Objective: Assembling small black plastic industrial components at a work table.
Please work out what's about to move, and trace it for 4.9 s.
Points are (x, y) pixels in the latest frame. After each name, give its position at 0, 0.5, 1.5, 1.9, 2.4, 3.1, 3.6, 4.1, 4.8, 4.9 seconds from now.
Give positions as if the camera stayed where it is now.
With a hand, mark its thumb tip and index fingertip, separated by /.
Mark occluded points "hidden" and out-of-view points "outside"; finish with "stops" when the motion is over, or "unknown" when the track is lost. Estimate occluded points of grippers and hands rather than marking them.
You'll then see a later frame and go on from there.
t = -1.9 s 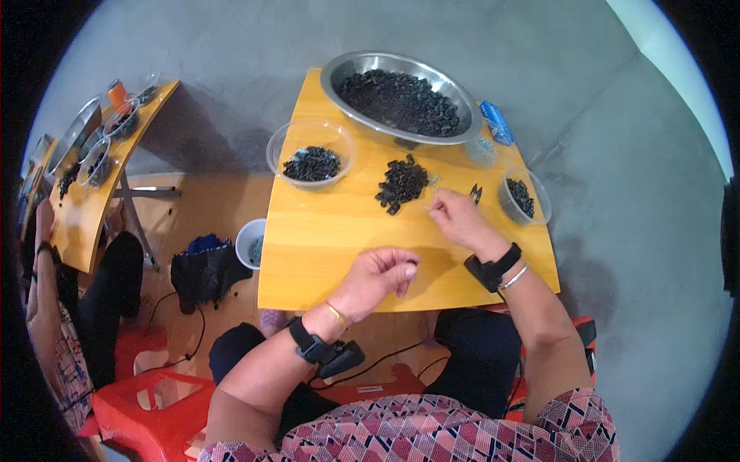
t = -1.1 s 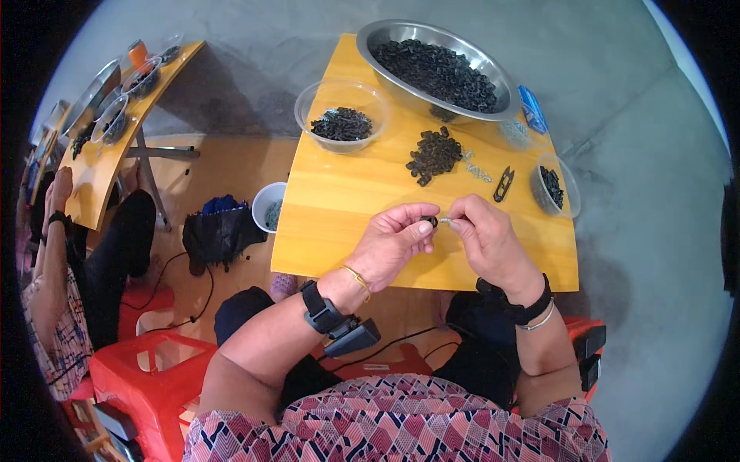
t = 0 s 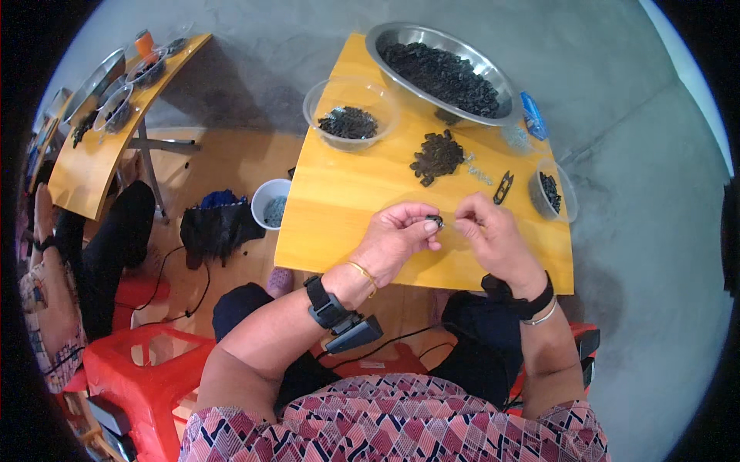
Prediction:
black plastic cord-lock housing: (435, 222) (421, 207) (429, 218) (430, 217) (427, 216) (427, 216) (431, 216) (432, 219) stops
black plastic cord-lock plunger: hidden hidden hidden (441, 193) (452, 194) (444, 217) (439, 222) (439, 225) (435, 233) (438, 235)
left hand: (431, 222)/(436, 214) (415, 212)/(423, 205) (419, 217)/(432, 211) (420, 216)/(431, 211) (417, 214)/(429, 209) (416, 215)/(426, 207) (423, 216)/(431, 207) (424, 219)/(431, 208) (429, 225)/(436, 210) (432, 227)/(437, 208)
right hand: (461, 224)/(463, 218) (506, 176)/(502, 174) (440, 183)/(437, 176) (446, 201)/(444, 194) (462, 186)/(460, 179) (451, 220)/(446, 208) (445, 223)/(444, 216) (445, 227)/(446, 221) (438, 239)/(442, 227) (438, 243)/(438, 220)

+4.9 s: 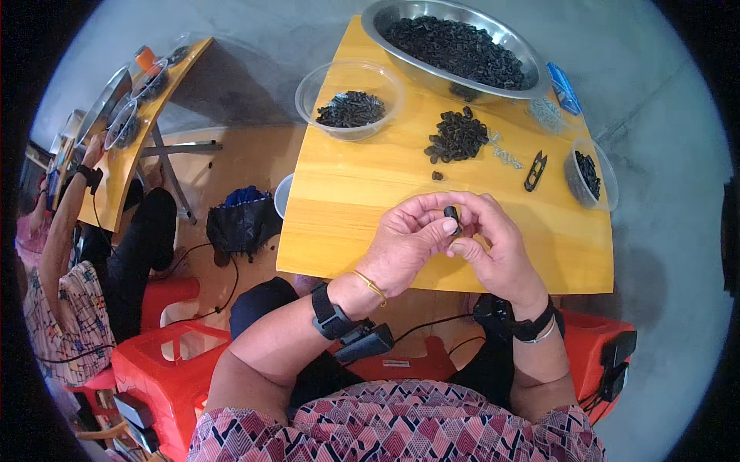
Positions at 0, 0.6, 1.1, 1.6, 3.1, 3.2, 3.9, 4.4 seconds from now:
black plastic cord-lock housing: (451, 216) (461, 227) (460, 232) (456, 228) (458, 212) (456, 214) hidden hidden
black plastic cord-lock plunger: (457, 230) (462, 238) (460, 241) (461, 238) (470, 215) (468, 215) hidden hidden
left hand: (449, 221)/(456, 198) (452, 219)/(463, 232) (450, 225)/(456, 234) (455, 229)/(462, 242) (443, 208)/(454, 221) (441, 207)/(453, 219) (448, 213)/(463, 215) (452, 222)/(464, 227)
right hand: (457, 240)/(456, 212) (458, 244)/(457, 214) (454, 244)/(458, 215) (454, 244)/(454, 215) (465, 224)/(468, 210) (465, 225)/(467, 210) (605, 178)/(607, 169) (475, 159)/(470, 143)

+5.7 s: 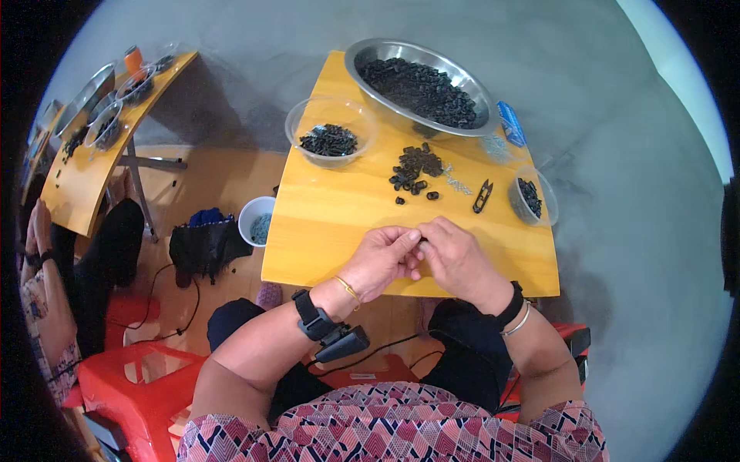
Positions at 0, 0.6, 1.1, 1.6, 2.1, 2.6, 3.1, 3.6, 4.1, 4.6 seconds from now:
black plastic cord-lock plunger: (400, 201) (400, 201) (400, 201) (400, 201) (400, 201) (400, 201) (400, 201) (400, 201) (400, 201) (432, 202)
black plastic cord-lock housing: (421, 239) (420, 244) (421, 246) (410, 233) (420, 235) (419, 238) (419, 241) (427, 246) (421, 237) (410, 225)
small metal spring: hidden hidden (454, 181) (455, 207) (448, 224) (429, 233) (424, 238) (432, 244) hidden hidden
left hand: (415, 234)/(424, 240) (415, 245)/(423, 240) (414, 243)/(425, 242) (413, 236)/(418, 229) (421, 243)/(423, 233) (421, 246)/(425, 237) (423, 245)/(426, 238) (428, 253)/(432, 245) (421, 246)/(426, 239) (408, 231)/(415, 223)
right hand: (433, 244)/(425, 233) (467, 182)/(468, 177) (459, 182)/(460, 180) (464, 199)/(459, 194) (455, 219)/(452, 212) (437, 233)/(437, 228) (430, 242)/(431, 237) (437, 244)/(436, 239) (414, 207)/(417, 202) (435, 204)/(432, 199)

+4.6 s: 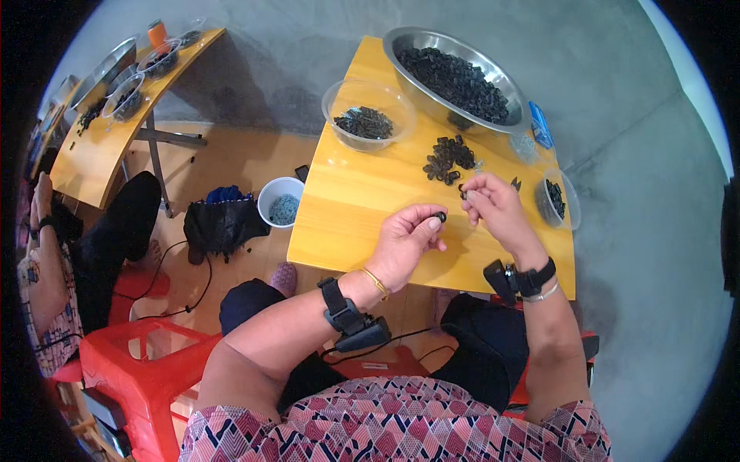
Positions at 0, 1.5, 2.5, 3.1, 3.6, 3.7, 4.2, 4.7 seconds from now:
black plastic cord-lock plunger: (465, 195) (454, 238) hidden hidden hidden (457, 232) (456, 231) (466, 232)
black plastic cord-lock housing: (441, 216) (450, 233) (450, 239) (454, 238) (448, 227) (451, 231) (449, 225) (455, 228)
left hand: (439, 222)/(445, 214) (442, 224)/(451, 213) (444, 227)/(446, 240) (449, 230)/(454, 241) (442, 223)/(447, 238) (442, 224)/(447, 241) (439, 223)/(446, 235) (444, 227)/(450, 234)
right hand: (466, 197)/(464, 192) (451, 239)/(445, 220) (445, 247)/(444, 225) (448, 247)/(444, 226) (447, 234)/(443, 221) (452, 234)/(443, 221) (462, 239)/(463, 218) (461, 238)/(463, 225)

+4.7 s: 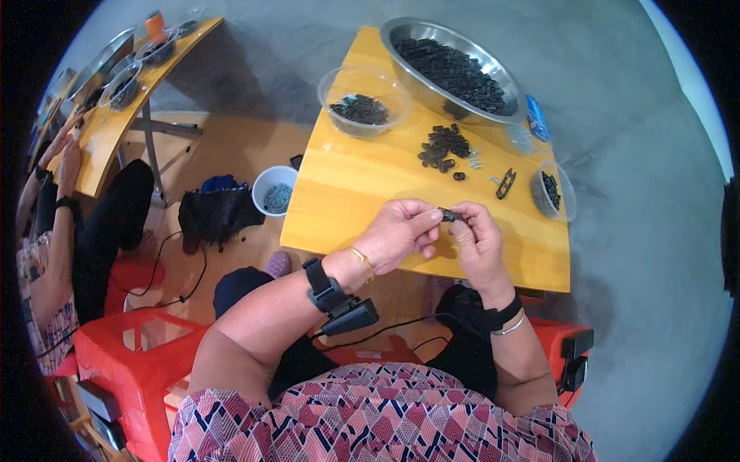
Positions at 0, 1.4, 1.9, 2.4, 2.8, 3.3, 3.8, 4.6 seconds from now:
black plastic cord-lock plunger: (457, 217) (495, 218) hidden hidden hidden hidden hidden hidden
black plastic cord-lock housing: (446, 215) (489, 216) hidden hidden hidden hidden hidden hidden
black plastic cord-lock housing: (459, 176) (459, 176) (459, 176) (445, 199) (434, 213) stops
left hand: (435, 213)/(441, 221) (433, 235)/(444, 232) (435, 232)/(445, 229) (432, 214)/(442, 214) (428, 209)/(437, 215) stops
right hand: (452, 225)/(454, 212) (503, 223)/(504, 216) (494, 184)/(493, 175) (458, 206)/(459, 197) (451, 174)/(453, 170) (443, 186)/(447, 180) (466, 187)/(466, 180) (477, 175)/(479, 172)

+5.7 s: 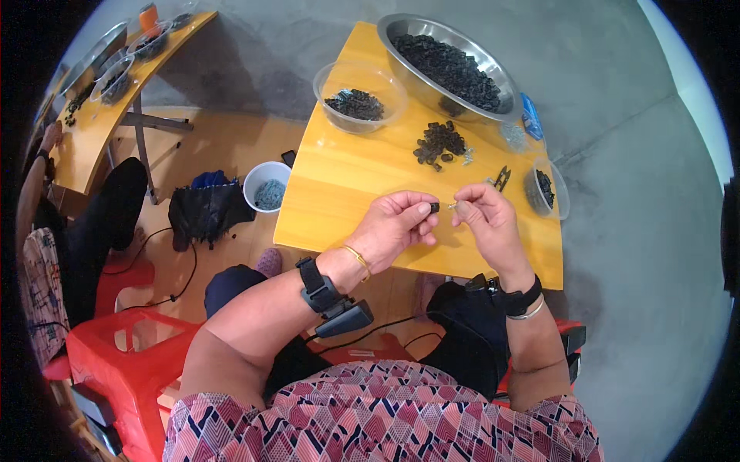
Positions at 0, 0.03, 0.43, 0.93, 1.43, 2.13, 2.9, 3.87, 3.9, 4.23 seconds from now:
black plastic cord-lock housing: (434, 208) (434, 208) (437, 208) (429, 206) (431, 216) (441, 227) (436, 212) stops
small metal spring: (450, 207) (449, 207) (445, 208) (444, 212) (451, 215) (447, 226) hidden hidden hidden hidden
black plastic cord-lock plunger: hidden hidden hidden hidden hidden hidden (443, 164) (449, 202) (448, 203) (445, 211)
left hand: (425, 205)/(436, 204) (425, 204)/(435, 204) (426, 204)/(437, 207) (429, 210)/(437, 205) (438, 229)/(442, 218) (442, 236)/(443, 228) (434, 216)/(439, 213) (424, 207)/(432, 198) stops
right hand: (461, 203)/(457, 199) (460, 204)/(458, 199) (455, 209)/(456, 204) (448, 213)/(450, 210) (464, 215)/(465, 212) (459, 227)/(458, 224) (449, 179)/(449, 170) (455, 202)/(447, 195) (455, 203)/(448, 195) (453, 209)/(452, 206)

